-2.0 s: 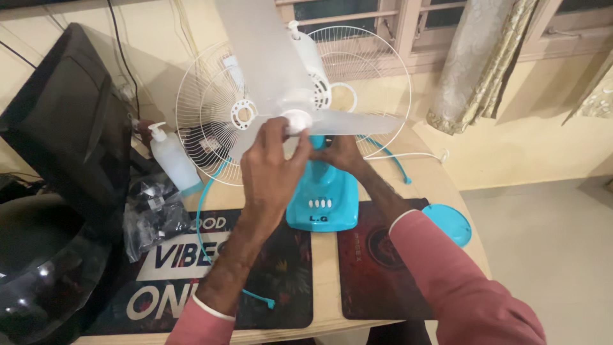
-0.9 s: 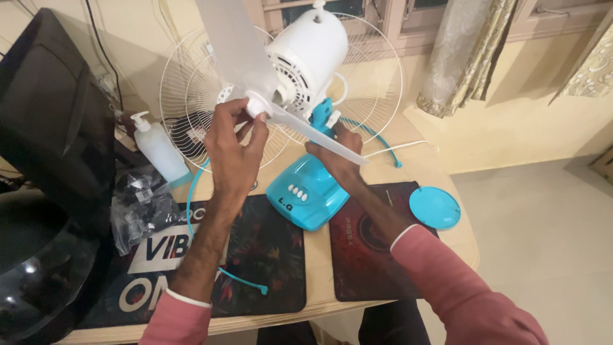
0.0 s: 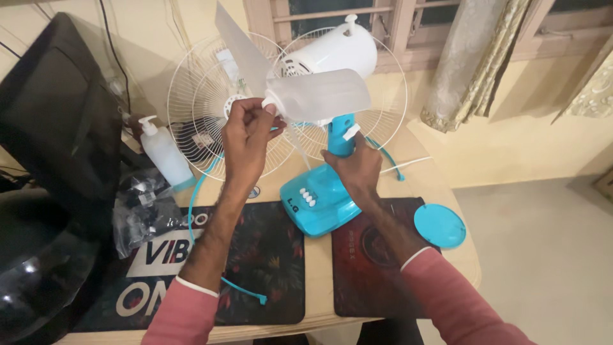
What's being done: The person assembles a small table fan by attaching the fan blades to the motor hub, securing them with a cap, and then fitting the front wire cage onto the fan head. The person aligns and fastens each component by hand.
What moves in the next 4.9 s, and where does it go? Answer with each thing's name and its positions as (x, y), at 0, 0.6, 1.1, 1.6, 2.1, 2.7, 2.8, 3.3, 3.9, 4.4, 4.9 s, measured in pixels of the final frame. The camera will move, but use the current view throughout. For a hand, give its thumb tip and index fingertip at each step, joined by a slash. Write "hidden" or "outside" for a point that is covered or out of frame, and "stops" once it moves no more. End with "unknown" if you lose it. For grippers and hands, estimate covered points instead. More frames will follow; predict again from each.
translucent three-blade fan propeller: (278, 96) (269, 104) (270, 104) (271, 105) (271, 105) (271, 106) (271, 107) (271, 106) (274, 106) (286, 103) (289, 103)
white blade locking cap: (271, 105) (262, 112) (264, 115) (265, 115) (262, 113) (263, 113) (263, 113) (263, 114) (269, 115) (285, 117) (286, 116)
left hand: (270, 109)/(267, 106) (243, 137)/(239, 113) (267, 127)/(263, 113) (268, 125)/(261, 108) (267, 123)/(258, 104) (268, 124)/(259, 104) (268, 124)/(260, 104) (268, 125)/(259, 104) (272, 126)/(264, 105) (287, 129)/(279, 108) (289, 130)/(281, 108)
right hand: (323, 153)/(350, 133) (324, 157)/(351, 135) (320, 158)/(352, 133) (321, 157)/(353, 131) (322, 156)/(354, 133) (322, 156)/(353, 134) (323, 156)/(353, 134) (323, 156)/(352, 134) (323, 152)/(344, 141) (323, 151)/(337, 136) (322, 150)/(341, 125)

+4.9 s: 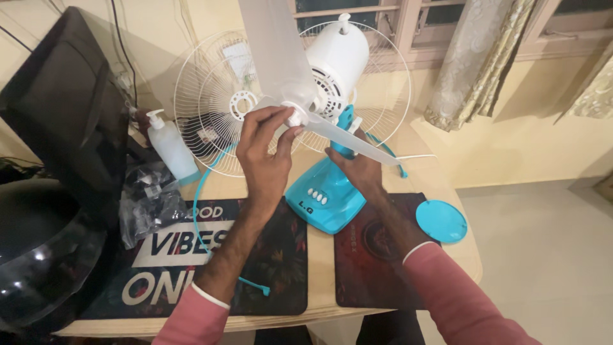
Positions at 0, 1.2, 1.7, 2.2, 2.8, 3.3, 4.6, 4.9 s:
left hand: (297, 129)/(290, 108) (291, 132)/(291, 111) (296, 131)/(288, 109) (295, 131)/(286, 110) (305, 121)/(281, 116) (303, 117)/(282, 121) (295, 108)/(307, 140) (299, 119)/(298, 138)
right hand: (326, 150)/(345, 125) (350, 127)/(359, 115) (355, 122)/(344, 120) (319, 152)/(316, 127) (318, 130)/(314, 116) stops

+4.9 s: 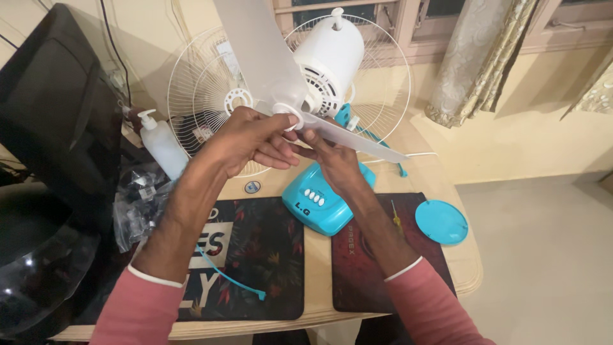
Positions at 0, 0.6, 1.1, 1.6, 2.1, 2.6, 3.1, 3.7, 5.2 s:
left hand: (290, 119)/(289, 138) (291, 130)/(279, 146) (279, 138)/(263, 114) (290, 119)/(288, 137) (279, 140)/(273, 111) (289, 117)/(281, 133) (286, 137)/(280, 115) (288, 125)/(272, 129) (289, 143)/(284, 122)

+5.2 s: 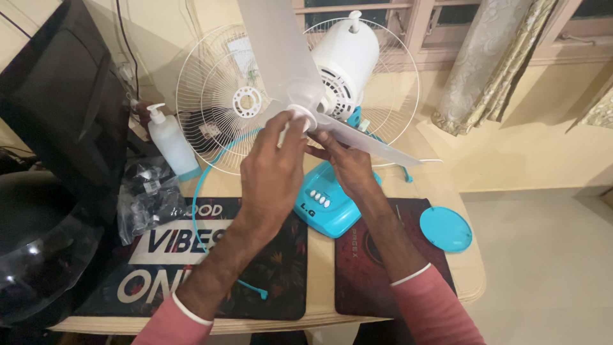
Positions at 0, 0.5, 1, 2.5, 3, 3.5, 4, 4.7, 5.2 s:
left hand: (304, 142)/(300, 120) (302, 124)/(283, 120) (305, 128)/(289, 118) (302, 122)/(294, 128) (306, 126)/(293, 121) (302, 121)/(295, 128) (302, 121)/(294, 130) (301, 121)/(296, 130) (285, 115)/(308, 138)
right hand: (323, 133)/(316, 120) (322, 133)/(317, 117) (323, 132)/(317, 116) (331, 137)/(340, 112) (328, 134)/(326, 119) (326, 135)/(323, 120) (357, 149)/(371, 121) (325, 135)/(321, 128) (325, 135)/(322, 124)

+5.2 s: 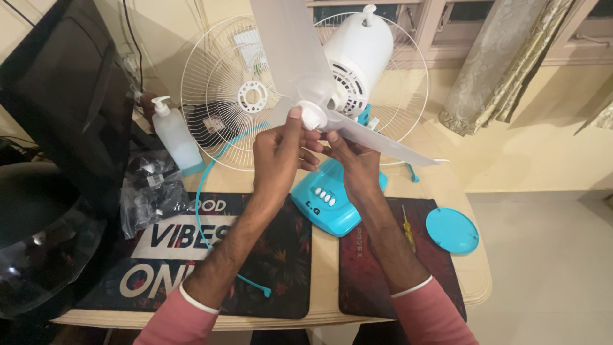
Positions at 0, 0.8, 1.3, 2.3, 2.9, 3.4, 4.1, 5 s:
left hand: (293, 112)/(316, 136) (299, 127)/(304, 134) (314, 133)/(295, 108) (315, 134)/(298, 112) (315, 133)/(297, 114) stops
right hand: (333, 133)/(331, 122) (332, 135)/(329, 124) (333, 135)/(330, 122) (340, 138)/(344, 117) (345, 148)/(349, 119) (353, 145)/(352, 101) (337, 140)/(340, 135) (384, 140)/(383, 139)

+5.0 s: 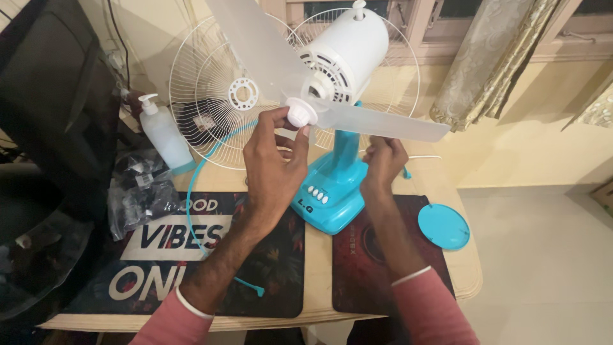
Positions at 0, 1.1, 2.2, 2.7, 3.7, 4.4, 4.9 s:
left hand: (308, 131)/(289, 113) (307, 122)/(290, 111) (305, 117)/(295, 119) (303, 115)/(293, 120) (300, 111)/(284, 107) (304, 125)/(296, 114) (319, 131)/(308, 124)
right hand: (375, 137)/(374, 136) (344, 140)/(362, 129) (321, 127)/(321, 115) (320, 127)/(322, 115) (322, 124)/(324, 116) stops

